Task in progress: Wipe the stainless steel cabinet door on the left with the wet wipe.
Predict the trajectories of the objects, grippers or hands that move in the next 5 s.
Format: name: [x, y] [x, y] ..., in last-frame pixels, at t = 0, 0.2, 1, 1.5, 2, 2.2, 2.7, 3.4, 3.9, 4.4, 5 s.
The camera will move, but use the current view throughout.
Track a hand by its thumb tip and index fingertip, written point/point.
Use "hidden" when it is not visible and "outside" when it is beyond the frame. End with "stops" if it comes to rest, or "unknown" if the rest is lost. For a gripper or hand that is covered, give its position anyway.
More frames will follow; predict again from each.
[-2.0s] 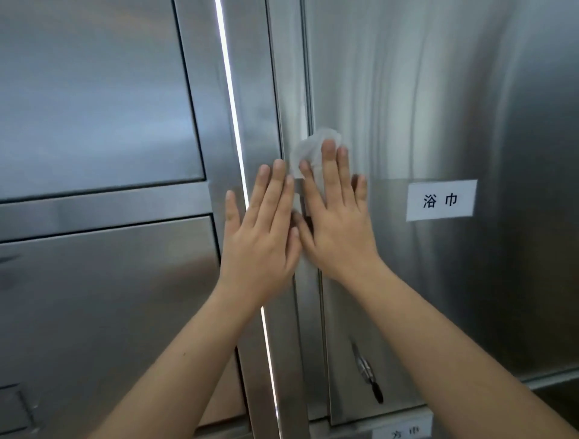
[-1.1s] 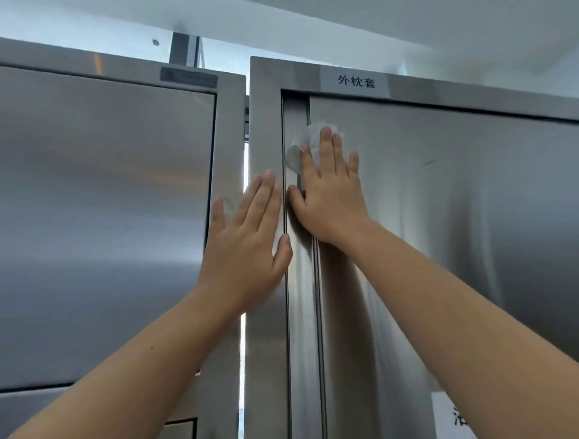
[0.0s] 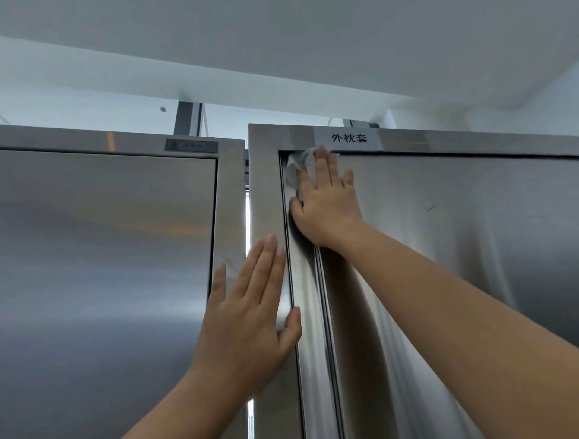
white wet wipe: [308, 167] [307, 168] [322, 249] [330, 321] [347, 410] outside outside outside outside outside outside
left hand: [293, 306]/[276, 253] [292, 305]/[276, 252] [296, 393]/[279, 321] outside/[280, 364] outside outside outside outside outside outside outside
right hand: [294, 193]/[300, 155] [292, 194]/[299, 156] [297, 285]/[306, 235] [307, 367]/[316, 305] outside/[329, 395] outside outside outside unknown

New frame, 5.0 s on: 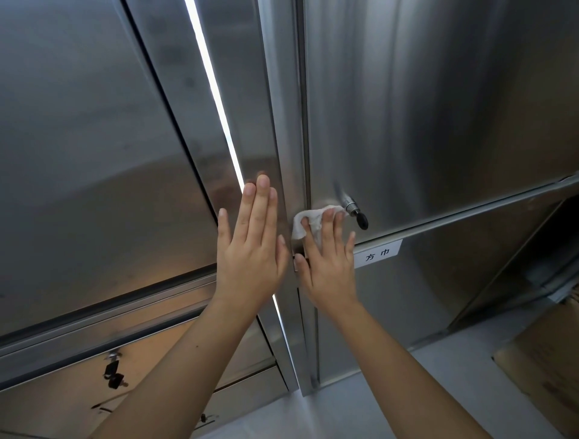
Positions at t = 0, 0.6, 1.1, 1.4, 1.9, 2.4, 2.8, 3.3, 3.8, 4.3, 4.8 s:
white wet wipe: [317, 223] [316, 227] [316, 117] outside outside hidden hidden hidden hidden hidden hidden
left hand: [275, 230]/[263, 185] [258, 213]/[252, 162] [243, 118]/[225, 37] [217, 1]/outside outside unknown
right hand: [297, 247]/[308, 215] [293, 252]/[309, 225] [277, 163]/[297, 110] [263, 67]/outside outside unknown

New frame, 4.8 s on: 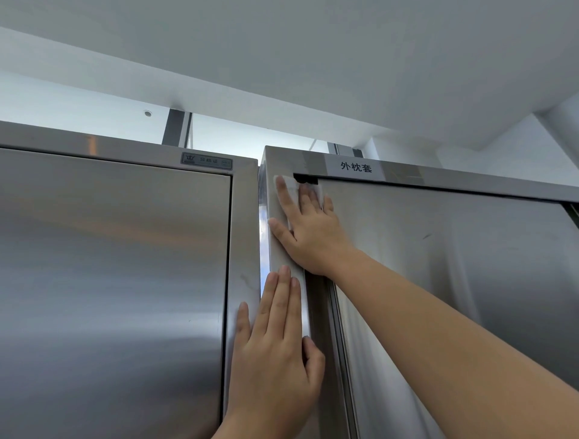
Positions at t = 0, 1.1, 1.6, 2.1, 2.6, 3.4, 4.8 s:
white wet wipe: [299, 193] [307, 213] [309, 221] [312, 241] [315, 263] [314, 264] [334, 416]
left hand: [304, 337]/[289, 283] [302, 337]/[288, 280] [304, 354]/[291, 295] [295, 397]/[282, 330] [293, 420]/[280, 345] outside/[282, 374] outside
right hand: [270, 217]/[281, 174] [272, 242]/[280, 196] [273, 249]/[281, 203] [274, 277]/[285, 224] [277, 302]/[292, 250] [275, 290]/[289, 242] outside/[299, 403]

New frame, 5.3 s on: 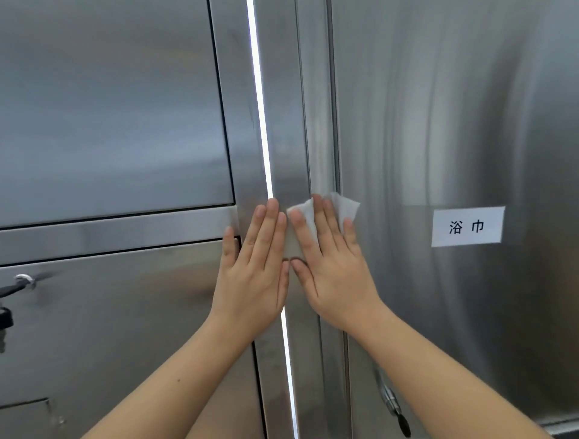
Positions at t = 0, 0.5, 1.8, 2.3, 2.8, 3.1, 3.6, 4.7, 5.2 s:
white wet wipe: [322, 217] [328, 275] [335, 385] [338, 411] [337, 415] [337, 420] outside outside outside
left hand: [282, 252]/[274, 209] [282, 287]/[277, 244] [292, 372]/[288, 332] [294, 401]/[290, 356] [297, 431]/[293, 382] outside/[293, 394] outside/[292, 393] outside outside
right hand: [293, 251]/[298, 206] [299, 310]/[304, 263] [309, 418]/[312, 374] outside/[315, 400] outside/[318, 406] outside/[315, 412] outside/[316, 430] outside outside

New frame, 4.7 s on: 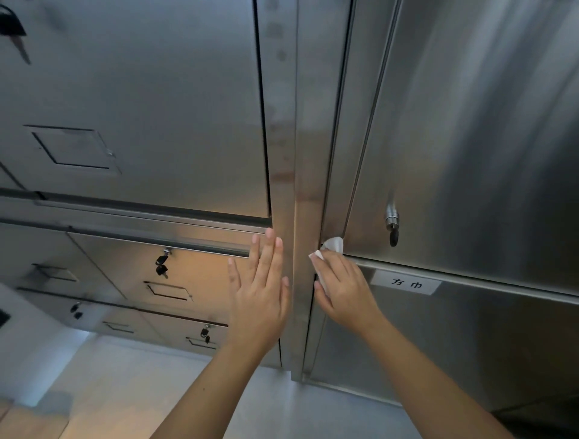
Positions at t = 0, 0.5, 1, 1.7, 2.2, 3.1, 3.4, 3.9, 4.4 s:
white wet wipe: [327, 253] [261, 255] [80, 267] outside outside outside outside outside outside
left hand: [280, 273]/[274, 237] [206, 279]/[191, 238] outside outside outside outside outside outside outside
right hand: [320, 277]/[317, 257] [249, 273]/[251, 242] [61, 288]/[77, 250] outside outside outside outside outside outside

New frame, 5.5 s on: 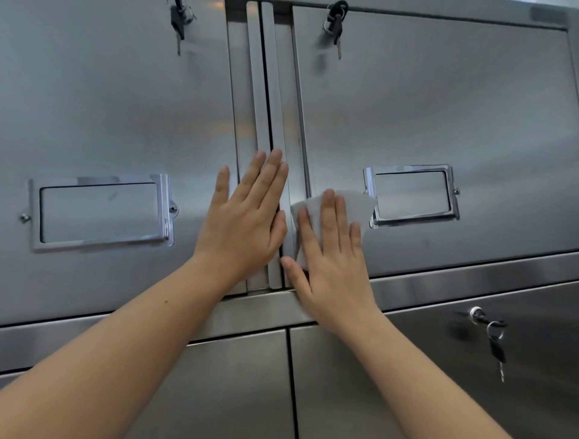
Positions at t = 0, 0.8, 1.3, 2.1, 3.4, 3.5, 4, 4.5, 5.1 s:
white wet wipe: [331, 220] [327, 186] [322, 109] [307, 29] [304, 34] [307, 41] [319, 104] [325, 174] [332, 252]
left hand: [281, 207]/[280, 162] [270, 179]/[263, 135] [262, 140]/[253, 97] [258, 148]/[250, 108] [258, 150]/[252, 109] [258, 149]/[251, 107] [263, 156]/[256, 109] [266, 204]/[263, 158] [266, 237]/[265, 189]
right hand: [284, 252]/[304, 200] [274, 216]/[301, 160] [271, 140]/[292, 84] [261, 59]/[284, 15] [261, 59]/[284, 14] [263, 70]/[284, 22] [269, 135]/[292, 81] [272, 206]/[297, 152] [284, 286]/[308, 235]

